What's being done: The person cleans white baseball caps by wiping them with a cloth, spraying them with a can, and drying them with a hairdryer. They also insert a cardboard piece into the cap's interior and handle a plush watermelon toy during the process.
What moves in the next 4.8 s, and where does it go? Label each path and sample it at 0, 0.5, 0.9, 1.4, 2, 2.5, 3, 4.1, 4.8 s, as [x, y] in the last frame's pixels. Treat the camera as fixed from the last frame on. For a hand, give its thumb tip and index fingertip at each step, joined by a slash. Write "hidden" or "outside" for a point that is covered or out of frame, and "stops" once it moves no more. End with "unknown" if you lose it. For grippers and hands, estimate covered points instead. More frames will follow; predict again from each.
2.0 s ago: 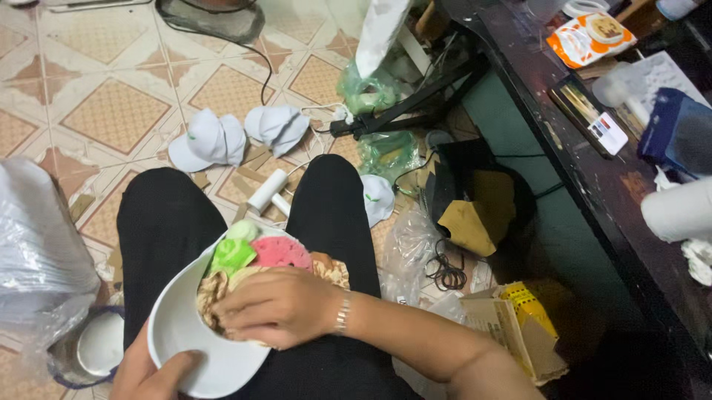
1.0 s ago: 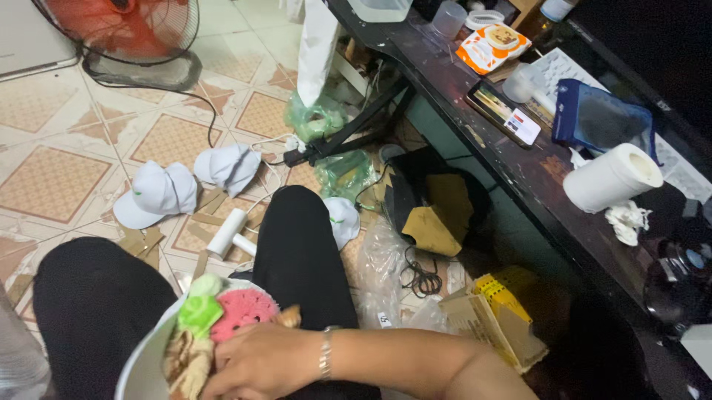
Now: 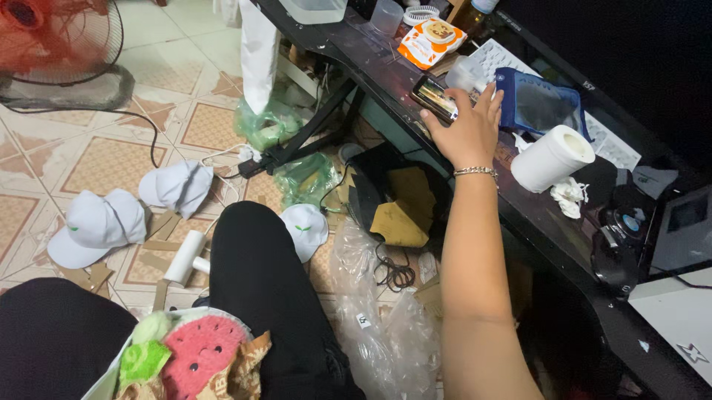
white baseball cap with green sprout logo: [150, 356] outside [155, 397] [176, 359] [198, 336] [204, 335] outside outside [11, 239]
plush watermelon toy: [195, 350] [214, 326] [192, 324] [177, 302] hidden hidden hidden hidden hidden
beige and brown patterned cloth: [231, 376] [223, 386] [198, 378] hidden hidden hidden hidden hidden hidden
white handheld steamer dryer: [188, 259] [188, 259] [188, 259] [188, 259] [188, 259] [188, 259] [188, 259] hidden [211, 243]
left hand: [202, 369]/[197, 352] [197, 399]/[196, 384] outside outside/[128, 376] [237, 393]/[177, 349] [236, 392]/[178, 349] outside outside [16, 273]/[9, 261]
right hand: [424, 115]/[446, 94] [383, 153]/[398, 143] [231, 366]/[218, 350] [220, 393]/[231, 372] [224, 389]/[205, 362] [253, 384]/[237, 344] outside/[184, 321] [109, 378]/[111, 297] [229, 256]/[236, 245]

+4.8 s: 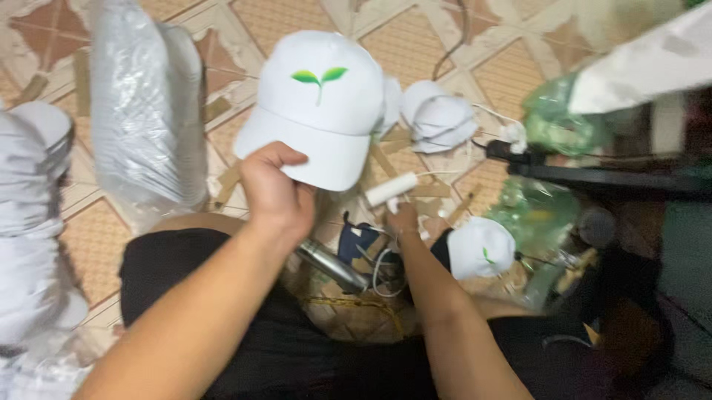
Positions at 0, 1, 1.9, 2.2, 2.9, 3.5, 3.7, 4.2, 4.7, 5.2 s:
white baseball cap with green sprout logo: [315, 109] [396, 94] [421, 125] [414, 122] [414, 131] [417, 132] [411, 136] [399, 140] [402, 143] [430, 143]
white handheld steamer dryer: [392, 191] [558, 165] [473, 192] [481, 182] [492, 184] [460, 192] [493, 179] [485, 188] [519, 184] [484, 179]
left hand: [296, 151]/[295, 125] [384, 156]/[389, 108] [393, 187]/[404, 147] [386, 187]/[399, 150] [378, 195]/[394, 144] [381, 191]/[399, 140] [379, 191]/[396, 156] [362, 189]/[380, 167] [351, 186]/[361, 177] [381, 219]/[411, 147]
right hand: [385, 203]/[395, 197] [547, 193]/[538, 193] [468, 214]/[468, 217] [479, 204]/[474, 206] [478, 203]/[469, 210] [452, 216]/[445, 226] [485, 203]/[474, 210] [495, 209]/[488, 212] [504, 213]/[503, 227] [487, 206]/[487, 198]

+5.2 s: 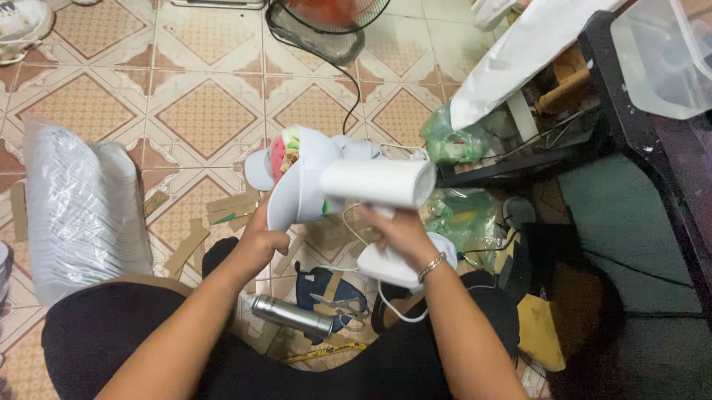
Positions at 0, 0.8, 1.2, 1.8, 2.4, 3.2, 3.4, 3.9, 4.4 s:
white baseball cap with green sprout logo: [304, 178] [302, 187] [306, 199] [299, 191] [296, 189] stops
plush watermelon toy: [281, 151] [281, 160] [287, 174] [276, 167] [274, 162] [273, 155] [274, 157] [276, 153] [273, 146]
beige and brown patterned cloth: [287, 164] [288, 172] [294, 186] [284, 177] [280, 171] [278, 165] hidden hidden hidden
white handheld steamer dryer: [378, 196] [370, 213] [373, 206] [367, 208] [369, 205] [376, 203] [388, 201] [382, 205] [391, 197]
left hand: [283, 245]/[294, 185] [280, 255]/[293, 188] [289, 259]/[303, 205] [281, 256]/[293, 195] [270, 247]/[286, 191] [262, 249]/[280, 208] [264, 248]/[278, 201] [259, 246]/[278, 212] [256, 249]/[273, 219]
right hand: [363, 210]/[371, 206] [356, 222]/[365, 207] [359, 227]/[366, 213] [357, 226]/[363, 215] [357, 222]/[362, 217] [368, 228]/[368, 226] [375, 225]/[376, 225] stops

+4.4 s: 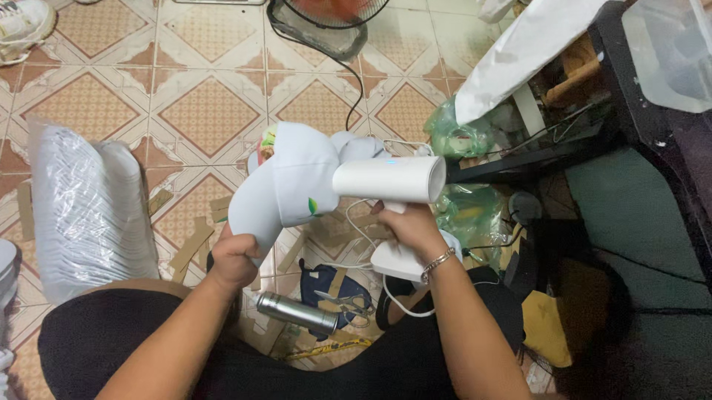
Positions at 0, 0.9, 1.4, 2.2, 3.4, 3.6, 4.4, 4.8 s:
white baseball cap with green sprout logo: [289, 183] [280, 188] [264, 184] [294, 180] [302, 148] [289, 147] [297, 155] [291, 155]
plush watermelon toy: [267, 141] hidden hidden hidden [332, 185] [322, 181] [331, 193] [327, 191]
white handheld steamer dryer: [390, 191] [412, 186] [362, 203] [443, 169] [435, 169] [408, 176] [403, 178] [395, 181]
left hand: [253, 247]/[269, 216] [227, 217]/[254, 179] [232, 223]/[253, 178] [212, 187]/[254, 163] [242, 173]/[268, 156] stops
right hand: [376, 221]/[375, 219] [389, 211]/[390, 207] [350, 227]/[351, 208] [408, 170]/[407, 162] [412, 169]/[404, 174] [381, 194]/[386, 198] [380, 203]/[388, 186] [377, 209]/[383, 189]

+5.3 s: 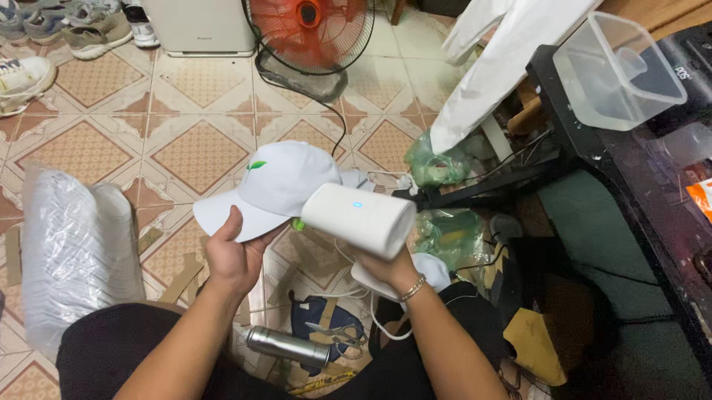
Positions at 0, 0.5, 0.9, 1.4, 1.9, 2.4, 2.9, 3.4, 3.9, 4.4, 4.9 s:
white baseball cap with green sprout logo: [276, 187] [272, 189] [272, 187] [269, 190] [264, 188] [320, 211] [315, 212] [302, 202] [313, 202] [307, 206] [320, 222]
plush watermelon toy: [298, 223] [305, 224] [306, 225] [304, 230] [296, 230] [291, 163] [282, 185] [278, 178] [288, 179] [283, 188] [300, 196]
beige and brown patterned cloth: hidden hidden hidden hidden hidden hidden hidden [271, 212] [273, 212] [274, 222] [284, 230]
white handheld steamer dryer: [359, 226] [368, 213] [383, 206] [374, 212] [368, 212] [415, 189] [401, 196] [368, 216] [387, 208] [358, 230] [391, 208]
left hand: [232, 204]/[255, 189] [231, 207]/[252, 190] [232, 209]/[252, 191] [231, 209]/[250, 190] [229, 209]/[246, 191] [305, 294]/[307, 276] [294, 266]/[296, 235] [279, 261]/[288, 233] [277, 263]/[291, 234] [276, 268]/[290, 241] [266, 273]/[293, 251]
right hand: [351, 243]/[357, 215] [357, 231]/[363, 213] [367, 233]/[371, 239] [362, 236]/[368, 240] [359, 237]/[363, 241] [395, 184]/[375, 189] [380, 204]/[380, 202] [350, 231]/[362, 211] [367, 232]/[374, 233] [352, 250]/[354, 228] [382, 237]/[388, 238]

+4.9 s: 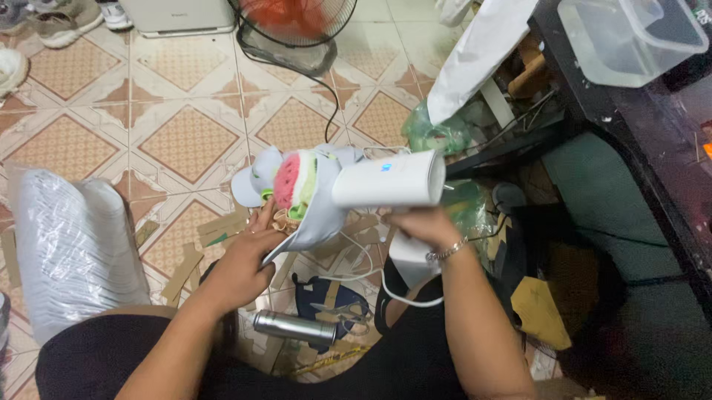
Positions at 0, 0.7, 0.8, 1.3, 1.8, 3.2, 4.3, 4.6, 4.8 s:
white baseball cap with green sprout logo: [317, 209] [316, 217] [317, 220] [317, 215] [311, 212] [274, 202] [263, 197] [259, 203] [261, 198]
plush watermelon toy: [294, 183] [296, 188] [296, 192] [292, 189] [282, 184] hidden hidden [210, 196] [222, 185]
beige and brown patterned cloth: [279, 220] [283, 222] [283, 226] [277, 225] hidden hidden hidden hidden [240, 207]
white handheld steamer dryer: [390, 189] [378, 186] [391, 178] [397, 191] [409, 177] [398, 185] [361, 204] [360, 209] [343, 213]
left hand: [265, 266]/[291, 242] [265, 269]/[293, 241] [265, 272]/[291, 246] [268, 277]/[282, 255] [262, 281]/[279, 250] [222, 247]/[250, 209] [239, 237]/[257, 207] [262, 237]/[256, 205] [275, 241]/[269, 206]
right hand: [383, 219]/[389, 220] [379, 218]/[381, 204] [387, 213]/[381, 203] [392, 221]/[392, 214] [405, 214]/[394, 203] [379, 210]/[384, 211] [341, 233]/[337, 225] [349, 232]/[349, 211] [337, 236]/[338, 213]

